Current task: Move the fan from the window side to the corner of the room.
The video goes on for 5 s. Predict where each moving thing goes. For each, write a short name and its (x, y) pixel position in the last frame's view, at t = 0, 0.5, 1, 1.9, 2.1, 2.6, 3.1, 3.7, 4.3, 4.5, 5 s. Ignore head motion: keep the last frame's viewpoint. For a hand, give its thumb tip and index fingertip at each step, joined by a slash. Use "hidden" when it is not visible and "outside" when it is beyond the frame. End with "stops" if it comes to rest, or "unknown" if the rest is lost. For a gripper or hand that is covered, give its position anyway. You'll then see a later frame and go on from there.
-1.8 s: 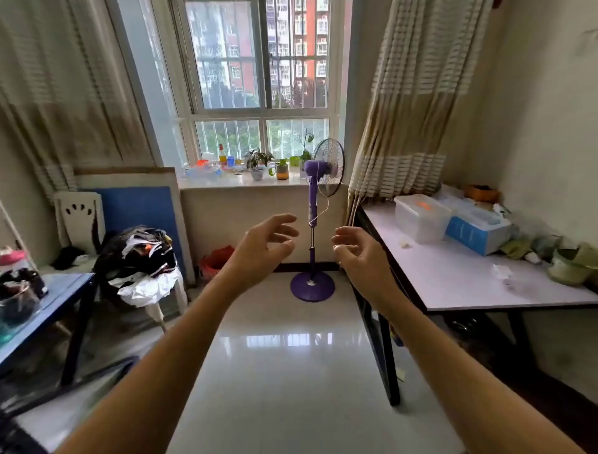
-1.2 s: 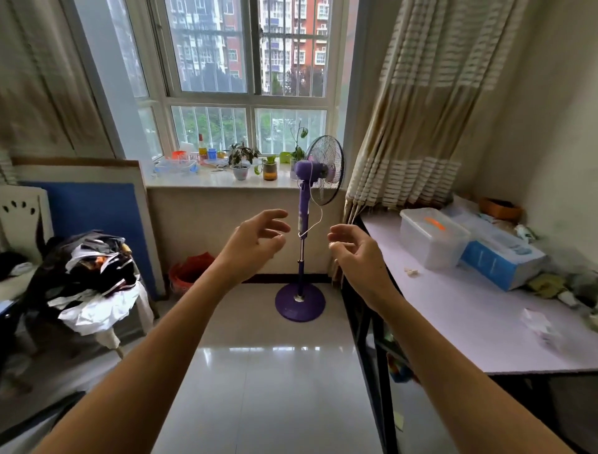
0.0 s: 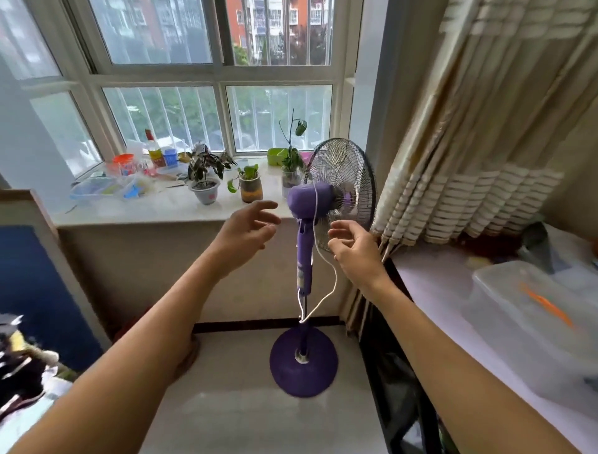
purple pedestal fan: (306, 243) (306, 243) (306, 243) (306, 242) (300, 241) (265, 234) (195, 235) (33, 376) hidden hidden hidden
white power cord: (335, 271) (335, 271) (335, 271) (328, 278) (321, 277) (293, 264) (240, 245) (123, 332) outside hidden hidden
left hand: (275, 225)/(277, 204) (275, 198)/(279, 187) (285, 224)/(288, 219) (309, 231)/(309, 226) (302, 229)/(303, 224) (265, 220)/(265, 216) (200, 212)/(189, 208) (28, 332)/(4, 343) unknown
right hand: (330, 239)/(328, 225) (314, 225)/(314, 215) (304, 256)/(307, 249) (296, 256)/(308, 248) (290, 254)/(301, 245) (259, 253)/(266, 243) (201, 258)/(201, 249) (77, 404)/(51, 393) unknown

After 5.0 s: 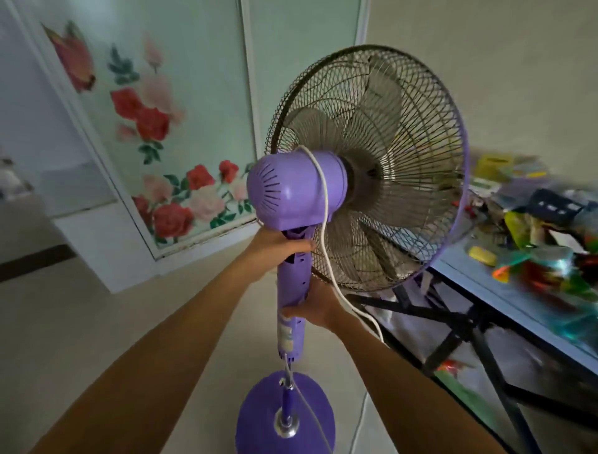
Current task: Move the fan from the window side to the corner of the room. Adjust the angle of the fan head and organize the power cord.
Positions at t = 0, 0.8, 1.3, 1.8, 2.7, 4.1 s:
purple pedestal fan: (294, 270) (274, 148) (296, 122) (313, 109) (359, 109) (370, 112)
white power cord: (350, 305) (299, 167) (316, 138) (324, 120) (360, 121) (365, 124)
left hand: (315, 246)/(309, 232) (284, 134)/(284, 131) (305, 114)/(304, 110) (320, 99)/(322, 100) (364, 105)/(367, 103) (381, 92)/(384, 94)
right hand: (288, 316)/(291, 283) (269, 177)/(277, 168) (290, 146)/(295, 139) (309, 129)/(317, 125) (349, 123)/(361, 123) (364, 131)/(368, 129)

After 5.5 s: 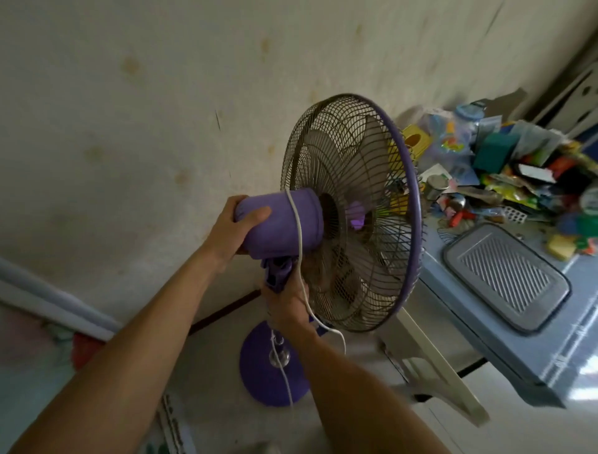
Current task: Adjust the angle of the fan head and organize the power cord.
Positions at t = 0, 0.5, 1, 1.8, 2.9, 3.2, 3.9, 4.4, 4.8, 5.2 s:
white power cord: (316, 320) (320, 327) (321, 328) (321, 328) (321, 328) (321, 328) (321, 328) (309, 323) (297, 305) (193, 243)
left hand: (267, 208)/(255, 199) (266, 211)/(254, 202) (267, 205)/(246, 200) (269, 209)/(241, 203) (253, 199)/(246, 196) (254, 202)/(245, 199) (228, 203)/(217, 195) (185, 242)/(182, 232) (188, 234)/(167, 206) (147, 258)/(161, 269)
right hand: (264, 286)/(284, 256) (266, 289)/(280, 274) (371, 222)/(371, 198) (367, 221)/(424, 165) (357, 248)/(418, 192) (363, 250)/(420, 193) (318, 265)/(327, 215) (300, 250)/(297, 245) (274, 234)/(260, 239) (232, 267)/(210, 265)

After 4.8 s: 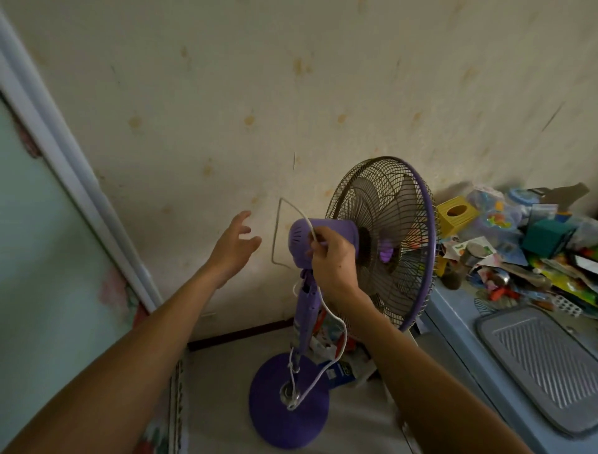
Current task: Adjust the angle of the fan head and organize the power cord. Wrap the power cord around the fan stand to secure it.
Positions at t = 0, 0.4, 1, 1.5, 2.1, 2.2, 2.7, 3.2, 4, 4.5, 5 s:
white power cord: (324, 304) (261, 239) (274, 342) (273, 395) (284, 402) (284, 400) (287, 377) (278, 387) (268, 386) (260, 397) (251, 379)
left hand: (259, 233)/(249, 211) (230, 240)/(235, 252) (213, 353)/(214, 373) (191, 417)/(200, 428) (236, 429)/(228, 388) (263, 423)/(255, 382) (282, 397)/(281, 412) (291, 411)/(287, 393) (277, 393)/(276, 402) (266, 387)/(267, 397) (262, 385)/(261, 392)
right hand: (320, 243)/(309, 244) (285, 259)/(271, 252) (302, 389)/(303, 400) (359, 415)/(357, 421) (306, 391)/(304, 396) (300, 388)/(299, 394) (296, 366)/(295, 368) (281, 374)/(283, 373) (296, 380)/(293, 380) (255, 440)/(258, 425) (289, 417)/(289, 422)

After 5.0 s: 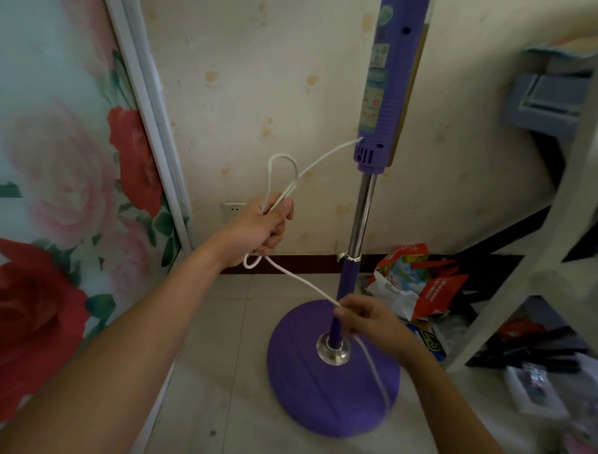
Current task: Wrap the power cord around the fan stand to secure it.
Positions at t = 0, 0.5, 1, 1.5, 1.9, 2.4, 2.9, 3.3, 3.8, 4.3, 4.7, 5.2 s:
white power cord: (273, 206) (315, 239) (283, 212) (296, 224) (325, 252) (305, 246) (302, 254) (289, 261) (275, 254) (279, 230) (286, 264) (295, 228)
left hand: (290, 199)/(287, 216) (331, 272)/(334, 263) (301, 199)/(300, 213) (306, 212)/(305, 218) (344, 273)/(333, 247) (317, 266)/(319, 262) (312, 270)/(301, 279) (286, 292)/(280, 287) (278, 259)/(280, 269) (312, 305)/(307, 295) (266, 215)/(265, 219) (294, 267)/(296, 286)
right hand: (335, 311)/(334, 320) (367, 201)/(373, 199) (325, 309)/(312, 322) (334, 330)/(335, 342) (356, 223)/(360, 227) (352, 237)/(348, 235) (365, 242)/(357, 230) (311, 284)/(300, 224) (280, 258)/(291, 251) (285, 237)/(294, 237) (289, 265)/(298, 266) (300, 243)/(294, 223)

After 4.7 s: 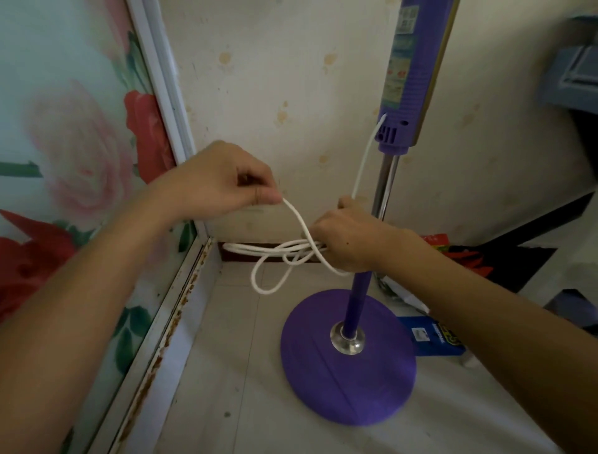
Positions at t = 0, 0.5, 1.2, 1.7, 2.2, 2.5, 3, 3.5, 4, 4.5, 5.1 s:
white power cord: (301, 247) (311, 211) (329, 235) (326, 236) (329, 233) (322, 242) (326, 238) (329, 250) (335, 247) (336, 258) (353, 263)
left hand: (281, 195)/(280, 199) (309, 252)/(311, 272) (316, 215)/(316, 217) (309, 208)/(311, 213) (315, 208)/(318, 204) (303, 223)/(305, 216) (316, 207)/(317, 203) (316, 233)/(319, 242) (346, 257)/(322, 277) (324, 235)/(326, 265) (338, 243)/(343, 266)
right hand: (303, 249)/(313, 251) (315, 226)/(310, 206) (334, 240)/(339, 244) (336, 240)/(320, 236) (343, 239)/(319, 217) (338, 245)/(322, 229) (329, 249)/(339, 250) (335, 255)/(350, 254) (357, 244)/(358, 248) (366, 248)/(361, 253) (379, 254)/(366, 241)

